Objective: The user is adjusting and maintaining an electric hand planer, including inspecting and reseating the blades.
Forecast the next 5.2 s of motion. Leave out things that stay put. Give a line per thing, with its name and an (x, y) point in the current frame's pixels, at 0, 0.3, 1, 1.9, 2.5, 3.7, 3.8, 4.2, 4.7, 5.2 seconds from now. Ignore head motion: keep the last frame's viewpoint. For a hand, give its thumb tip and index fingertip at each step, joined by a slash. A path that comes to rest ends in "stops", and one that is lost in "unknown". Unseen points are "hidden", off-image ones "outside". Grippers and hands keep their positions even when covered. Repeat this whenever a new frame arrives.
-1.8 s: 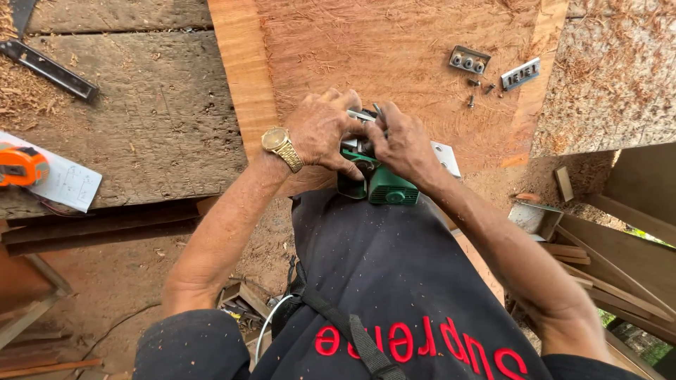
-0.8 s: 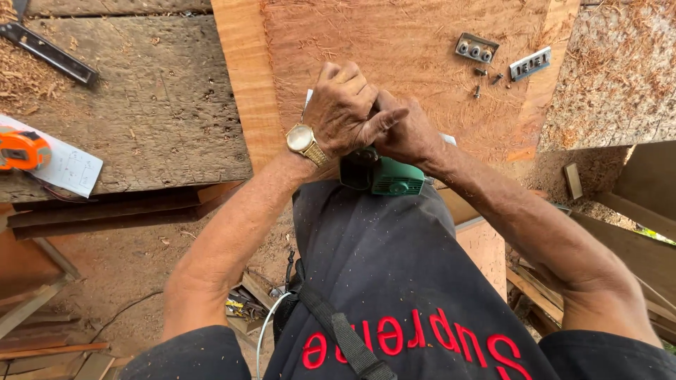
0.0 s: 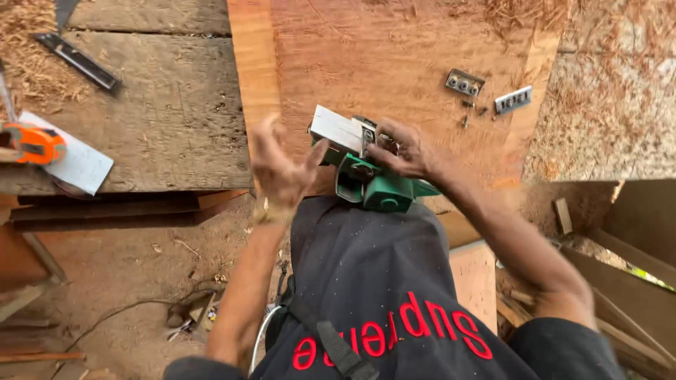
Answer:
green electric hand planer: (364, 160) (366, 156) (383, 151) (381, 147) (379, 144) stops
metal T-handle wrench: hidden hidden (414, 167) (413, 154) (416, 151) (419, 152) (414, 151) (407, 152) stops
left hand: (327, 143)/(279, 117) (399, 206)/(348, 177) (390, 148)/(334, 111) (381, 139)/(335, 104) (379, 139)/(329, 105) (378, 140)/(330, 108) (381, 139)/(330, 108) (378, 137)/(328, 108) stops
right hand: (371, 150)/(376, 141) (383, 141)/(385, 137) (408, 169)/(397, 166) (406, 145)/(397, 142) (412, 147)/(408, 145) (410, 142)/(406, 143) (406, 139)/(402, 139) (403, 139)/(400, 139) (403, 147)/(400, 148) (405, 146)/(404, 143)

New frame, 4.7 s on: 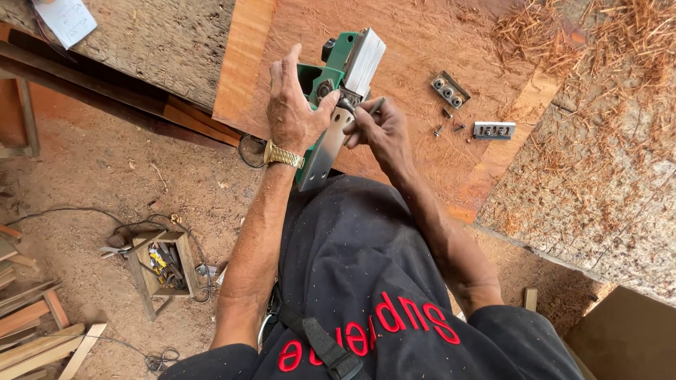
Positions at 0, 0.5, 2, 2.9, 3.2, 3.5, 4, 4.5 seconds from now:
green electric hand planer: (336, 100) (334, 99) (341, 107) (340, 116) (341, 104) (340, 104) (342, 94) (343, 95)
metal T-handle wrench: (361, 116) (362, 114) (406, 148) stops
left hand: (338, 94)/(295, 42) (337, 94)/(299, 47) (350, 106)/(319, 51) (351, 105)/(313, 51) (354, 103)/(316, 47) (354, 100)/(312, 49) (355, 98)/(318, 44) (358, 96)/(308, 38)
right hand: (361, 111)/(359, 113) (364, 112)/(365, 109) (366, 106)/(372, 105) (375, 109)/(379, 109) (382, 93)/(385, 103) (380, 93)/(384, 98) (382, 82)/(387, 91) (386, 82)/(394, 91)

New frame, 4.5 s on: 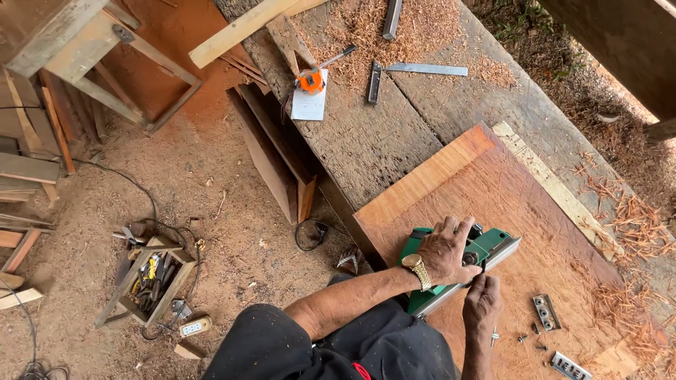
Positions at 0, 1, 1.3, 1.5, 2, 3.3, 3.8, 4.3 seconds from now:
right hand: (481, 275)/(479, 283) (485, 270)/(489, 273) (489, 270)/(486, 279) (482, 276)/(488, 273) (494, 275)/(486, 282) (488, 275)/(479, 288) (483, 280)/(488, 278) (486, 277)/(491, 276)

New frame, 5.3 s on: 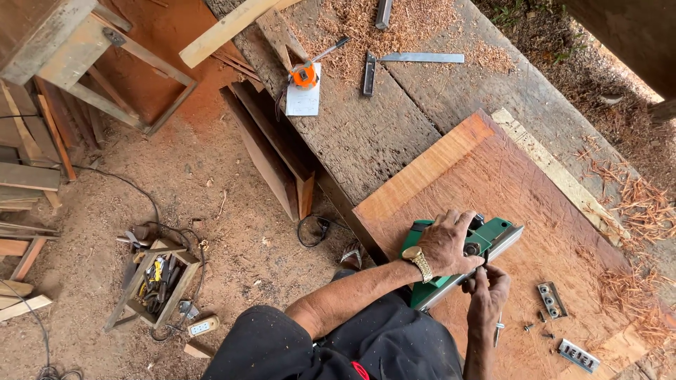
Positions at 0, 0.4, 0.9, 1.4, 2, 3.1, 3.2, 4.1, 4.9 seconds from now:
green electric hand planer: (467, 254) (454, 263) (461, 264) (451, 263) (447, 255) (452, 256) (453, 256) (454, 256) (447, 259)
left hand: (478, 263)/(469, 211) (462, 263)/(456, 215) (467, 265)/(467, 216) (463, 263)/(462, 218) (455, 263)/(451, 219) (461, 262)/(457, 216) stops
right hand: (483, 268)/(483, 267) (475, 282)/(478, 286) (479, 289)/(479, 292) (470, 266)/(466, 270) (470, 256)/(467, 263) (471, 265)/(476, 264) (478, 259)/(473, 269) (475, 261)/(472, 269) (463, 271)/(472, 266)

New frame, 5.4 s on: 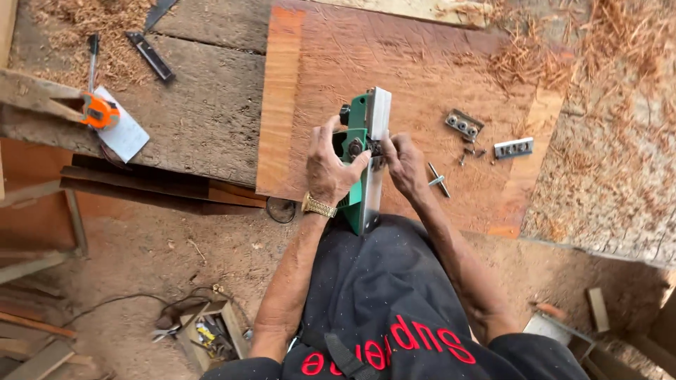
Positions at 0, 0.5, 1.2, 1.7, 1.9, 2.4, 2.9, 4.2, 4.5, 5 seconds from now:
small dark bolt: hidden hidden hidden hidden (376, 151) (372, 150) (369, 146) (442, 168) stops
right hand: (386, 142)/(389, 147) (376, 144)/(374, 150) (382, 146)/(384, 151) (374, 143)/(372, 145) (378, 151)/(381, 144) (378, 142)/(383, 148) (373, 148)/(379, 145) (367, 146)/(373, 143) (367, 144)/(374, 146) (369, 142)/(377, 147)

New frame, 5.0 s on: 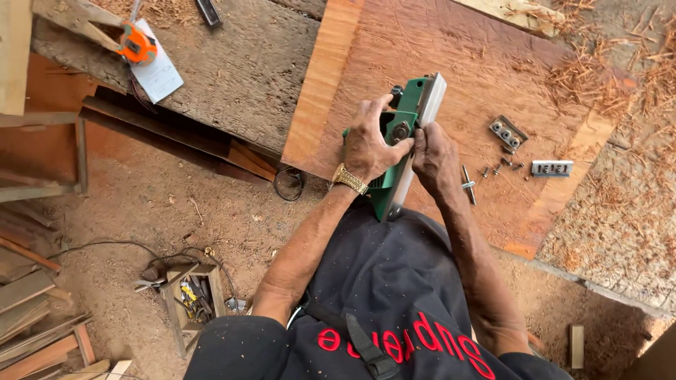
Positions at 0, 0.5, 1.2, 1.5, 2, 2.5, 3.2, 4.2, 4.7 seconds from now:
right hand: (417, 130)/(423, 137) (421, 131)/(425, 138) (423, 130)/(428, 141) (422, 129)/(428, 141) (419, 135)/(424, 134) (414, 130)/(420, 135) (410, 135)/(418, 127) (406, 133)/(408, 137) (409, 134)/(417, 126)

